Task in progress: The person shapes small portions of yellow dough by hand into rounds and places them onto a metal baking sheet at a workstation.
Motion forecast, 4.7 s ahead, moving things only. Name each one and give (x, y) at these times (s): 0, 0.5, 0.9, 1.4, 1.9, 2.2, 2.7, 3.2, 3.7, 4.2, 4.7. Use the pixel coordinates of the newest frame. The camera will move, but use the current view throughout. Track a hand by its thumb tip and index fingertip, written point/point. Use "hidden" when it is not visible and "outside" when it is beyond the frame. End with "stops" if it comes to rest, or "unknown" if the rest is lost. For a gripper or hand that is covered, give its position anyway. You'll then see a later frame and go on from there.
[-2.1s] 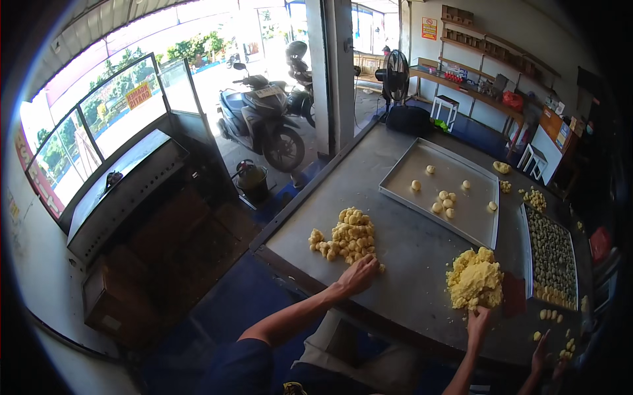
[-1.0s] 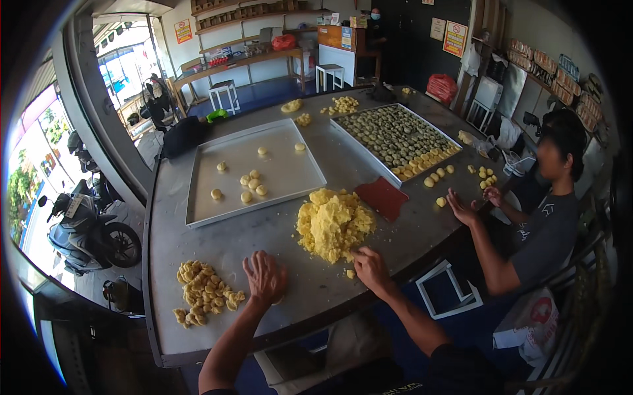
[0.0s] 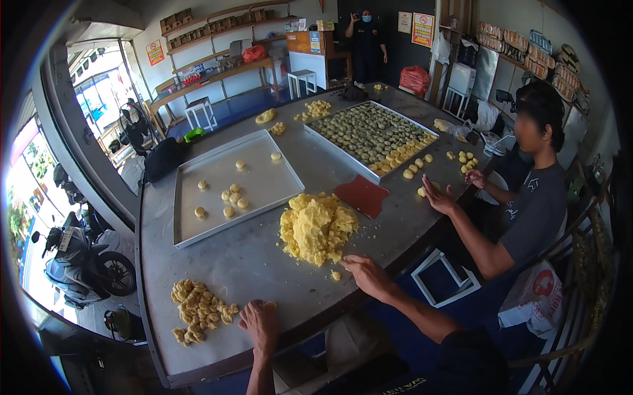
small yellow dough piece: (269, 306) (276, 297) (275, 302) (272, 301) (291, 290) (307, 277) (302, 291) (296, 304) (289, 303) hidden hidden
lump of crumbly yellow filling: (335, 276) (334, 275) (345, 264) (345, 259) (345, 258) (310, 273) hidden hidden hidden hidden hidden
left hand: (266, 308)/(262, 307) (274, 296)/(272, 297) (274, 299)/(275, 301) (270, 297)/(271, 299) (281, 285)/(290, 287) (300, 282)/(307, 278) (300, 297)/(293, 292) (308, 297)/(298, 297) (301, 292)/(298, 296) (293, 287)/(299, 293) (269, 303)/(284, 318)
right hand: (353, 274)/(341, 265) (341, 284)/(331, 272) (349, 274)/(341, 262) (351, 261)/(347, 258) (362, 271)/(350, 259) (314, 283)/(305, 273) (296, 302)/(290, 298) (299, 290)/(298, 279) (346, 197)/(344, 194) (329, 187)/(322, 187) (315, 209)/(309, 211)

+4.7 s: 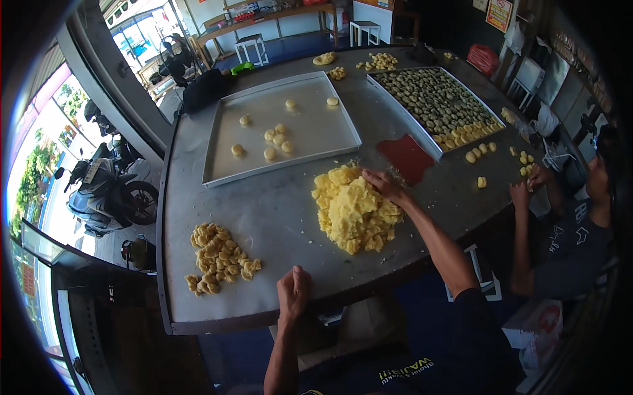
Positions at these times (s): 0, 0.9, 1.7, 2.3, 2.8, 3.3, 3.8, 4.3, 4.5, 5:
red plastic dough scraper: (407, 158) (392, 161) (449, 186) (414, 177) stops
small yellow dough piece: hidden hidden hidden hidden hidden (279, 271) (265, 199) (256, 122) stops
left hand: (296, 266)/(307, 284) (292, 267)/(300, 284) (300, 267)/(306, 283) (300, 266)/(305, 268) (297, 268)/(299, 271) (285, 274)/(278, 260) (282, 257)/(281, 247) (262, 254)/(261, 243) (259, 270)/(257, 265) (237, 251)/(238, 252)
right hand: (366, 170)/(358, 169) (399, 163)/(409, 148) (449, 177)/(452, 166) (426, 165)/(438, 149) (358, 243)/(390, 200) (379, 221)/(385, 199) (379, 223)/(386, 201) (387, 217)/(391, 207) (391, 217)/(393, 209) (399, 229)/(401, 210)

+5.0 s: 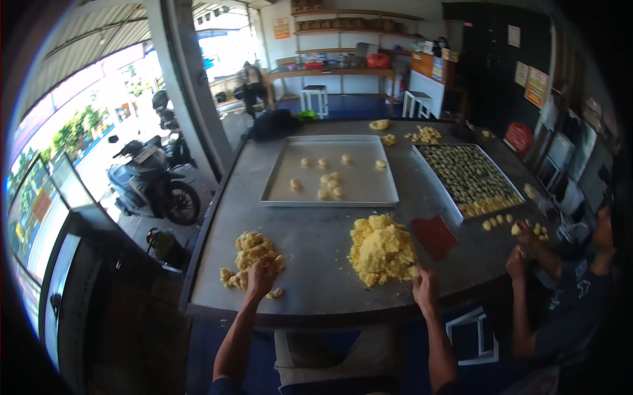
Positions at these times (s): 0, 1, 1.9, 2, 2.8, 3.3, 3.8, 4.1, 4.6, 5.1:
small yellow dough piece: hidden (306, 256) hidden hidden hidden (326, 292) (342, 290) hidden hidden hidden
left hand: (276, 262)/(275, 264) (302, 253)/(301, 252) (325, 293)/(319, 287) (328, 268)/(320, 266) (328, 273)/(320, 265) (321, 286)/(318, 280) (345, 292)/(342, 288) (351, 296)/(346, 288) (356, 295)/(351, 293) (334, 283)/(335, 285)
right hand: (416, 277)/(421, 261) (417, 283)/(419, 268) (418, 283)/(417, 278) (417, 282)/(417, 276) (388, 301)/(381, 299) (377, 304)/(366, 292) (346, 294)/(339, 286) (348, 294)/(345, 284) (351, 292)/(356, 271) (400, 280)/(411, 260)

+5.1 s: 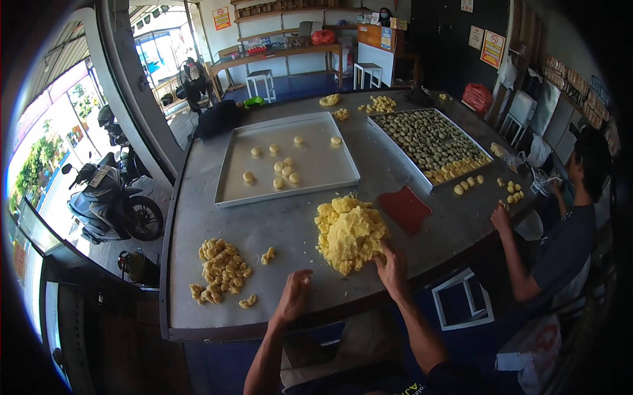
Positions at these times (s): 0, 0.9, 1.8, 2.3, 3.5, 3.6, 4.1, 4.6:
small yellow dough piece: hidden (303, 284) (272, 149) stops
small yellow dough piece: hidden hidden hidden hidden hidden (300, 289) (305, 285) (311, 281)
left hand: (306, 278)/(309, 279) (295, 253)/(289, 251) (262, 261)/(260, 255) (262, 262)/(261, 258) (313, 261)/(303, 249) (308, 256)/(298, 247) (306, 281)/(294, 272) (305, 273)/(304, 272)
right hand: (375, 260)/(383, 237) (381, 260)/(379, 244) (380, 260)/(382, 242) (387, 263)/(386, 246) (397, 257)/(397, 244) (396, 262)/(393, 249) (400, 256)/(399, 240) (396, 264)/(394, 249)

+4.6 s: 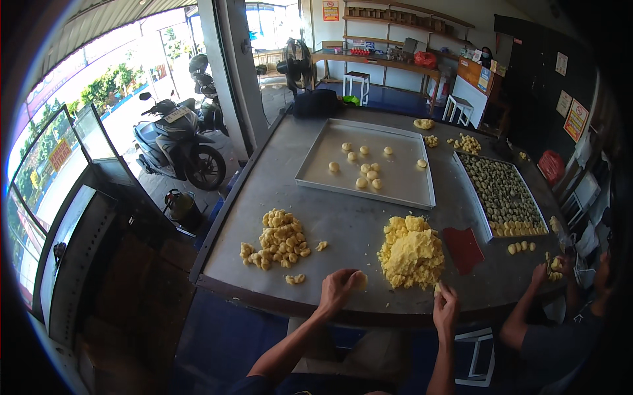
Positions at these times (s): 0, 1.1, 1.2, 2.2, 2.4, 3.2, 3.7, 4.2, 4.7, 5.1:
small yellow dough piece: (359, 282) (369, 283) (370, 284) (366, 285) (367, 285) hidden hidden (343, 283) (348, 210) (349, 157)
left hand: (358, 273)/(356, 272) (373, 290)/(371, 277) (373, 290)/(371, 277) (382, 288)/(369, 283) (382, 288)/(369, 283) (374, 283)/(368, 289) (364, 281)/(364, 276) (343, 278)/(342, 275) (346, 276)/(347, 265) (320, 249)/(326, 234)
right hand: (437, 296)/(441, 281) (367, 286)/(369, 268) (366, 287)/(369, 268) (439, 285)/(440, 276) (442, 284)/(442, 275) (409, 281)/(424, 260) (424, 289)/(433, 274) (417, 292)/(423, 279) (416, 289)/(421, 279) (409, 284)/(416, 275)

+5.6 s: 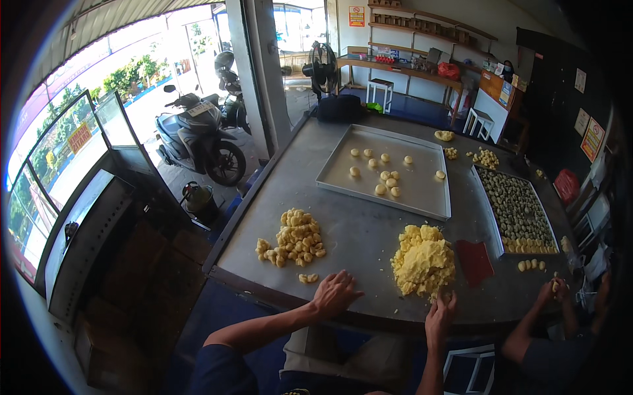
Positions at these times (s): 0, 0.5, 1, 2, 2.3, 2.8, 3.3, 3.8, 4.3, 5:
small yellow dough piece: hidden hidden hidden (371, 280) (383, 282) (375, 283) (367, 285) (359, 286) (344, 285) hidden
left hand: (355, 291)/(353, 281) (373, 271)/(369, 256) (364, 263)/(359, 255) (372, 274)/(370, 270) (385, 282)/(385, 278) (378, 298)/(377, 286) (384, 303)/(385, 293) (361, 273)/(369, 283) (357, 281)/(359, 277) (358, 278)/(358, 270)
right hand: (436, 303)/(442, 290) (443, 304)/(447, 292) (441, 302)/(443, 292) (420, 296)/(428, 282) (392, 290)/(393, 277) (381, 293)/(377, 285) (377, 295)/(381, 282) (433, 291)/(447, 277) (428, 299)/(433, 290) (431, 299)/(435, 290)

